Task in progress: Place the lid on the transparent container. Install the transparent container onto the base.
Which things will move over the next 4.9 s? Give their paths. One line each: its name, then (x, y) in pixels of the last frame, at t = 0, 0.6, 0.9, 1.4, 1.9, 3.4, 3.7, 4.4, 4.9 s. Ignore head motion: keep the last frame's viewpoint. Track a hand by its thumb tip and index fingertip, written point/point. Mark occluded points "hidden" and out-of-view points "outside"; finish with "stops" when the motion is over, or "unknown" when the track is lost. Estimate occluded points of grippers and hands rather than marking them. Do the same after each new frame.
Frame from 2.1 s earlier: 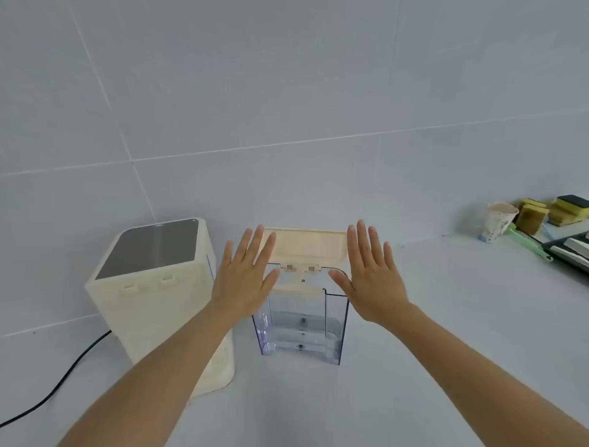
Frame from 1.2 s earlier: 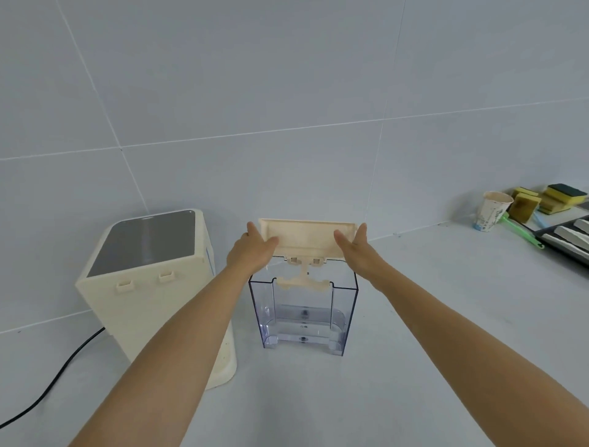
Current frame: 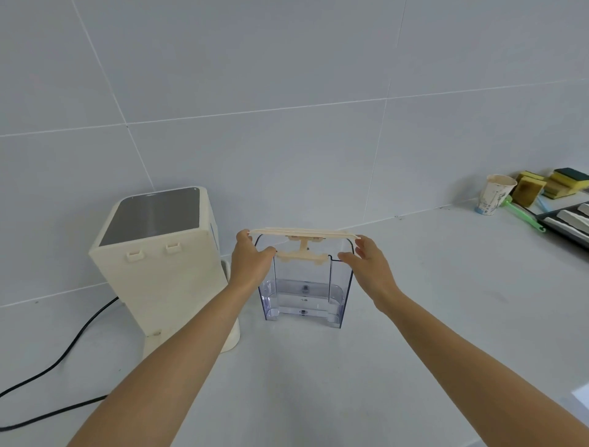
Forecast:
cream plastic lid: (304, 234) (304, 246) (301, 245) (301, 245) (304, 252) (296, 257) (294, 253) (301, 252) (306, 254)
transparent water container: (305, 285) (305, 285) (305, 285) (304, 287) (308, 300) (298, 302) (299, 296) (306, 296) (305, 299)
left hand: (273, 247)/(251, 229) (272, 274)/(256, 252) (281, 282)/(242, 254) (304, 261)/(252, 257) (303, 247)/(287, 234) (305, 272)/(286, 241) (291, 274)/(281, 238) (284, 273)/(278, 230) (290, 299)/(264, 255)
right hand: (340, 250)/(353, 233) (338, 281)/(350, 249) (339, 249)/(359, 235) (328, 243)/(335, 236) (313, 266)/(325, 271) (292, 230)/(290, 232) (302, 236)/(306, 235) (327, 251)/(335, 230) (321, 302)/(349, 257)

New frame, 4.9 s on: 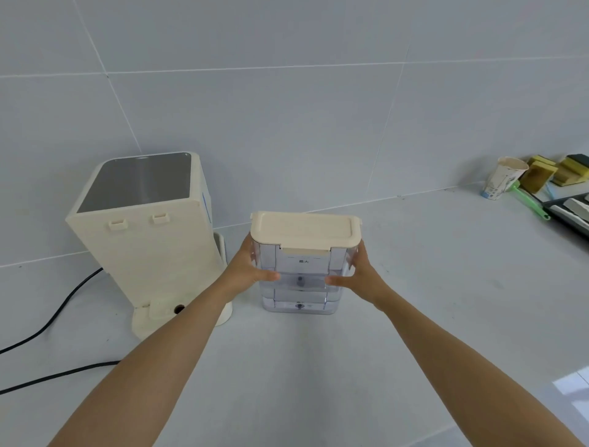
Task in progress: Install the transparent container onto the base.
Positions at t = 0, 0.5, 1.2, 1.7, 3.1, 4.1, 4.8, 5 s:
cream plastic lid: (306, 229) (307, 228) (250, 192) (140, 166) (116, 177) (134, 201) (141, 214) (143, 218)
transparent water container: (302, 275) (303, 275) (258, 253) (162, 244) (140, 247) (152, 264) (158, 273) (159, 276)
left hand: (286, 277)/(261, 228) (281, 274)/(267, 235) (224, 258)/(207, 220) (111, 254)/(96, 219) (83, 256)/(83, 212) (102, 271)/(101, 230) (113, 283)/(111, 240) (115, 286)/(114, 249)
right hand: (320, 282)/(351, 235) (324, 285)/(342, 250) (280, 261)/(297, 225) (193, 247)/(212, 212) (163, 248)/(185, 212) (173, 263)/(193, 233) (179, 272)/(201, 241) (181, 274)/(202, 244)

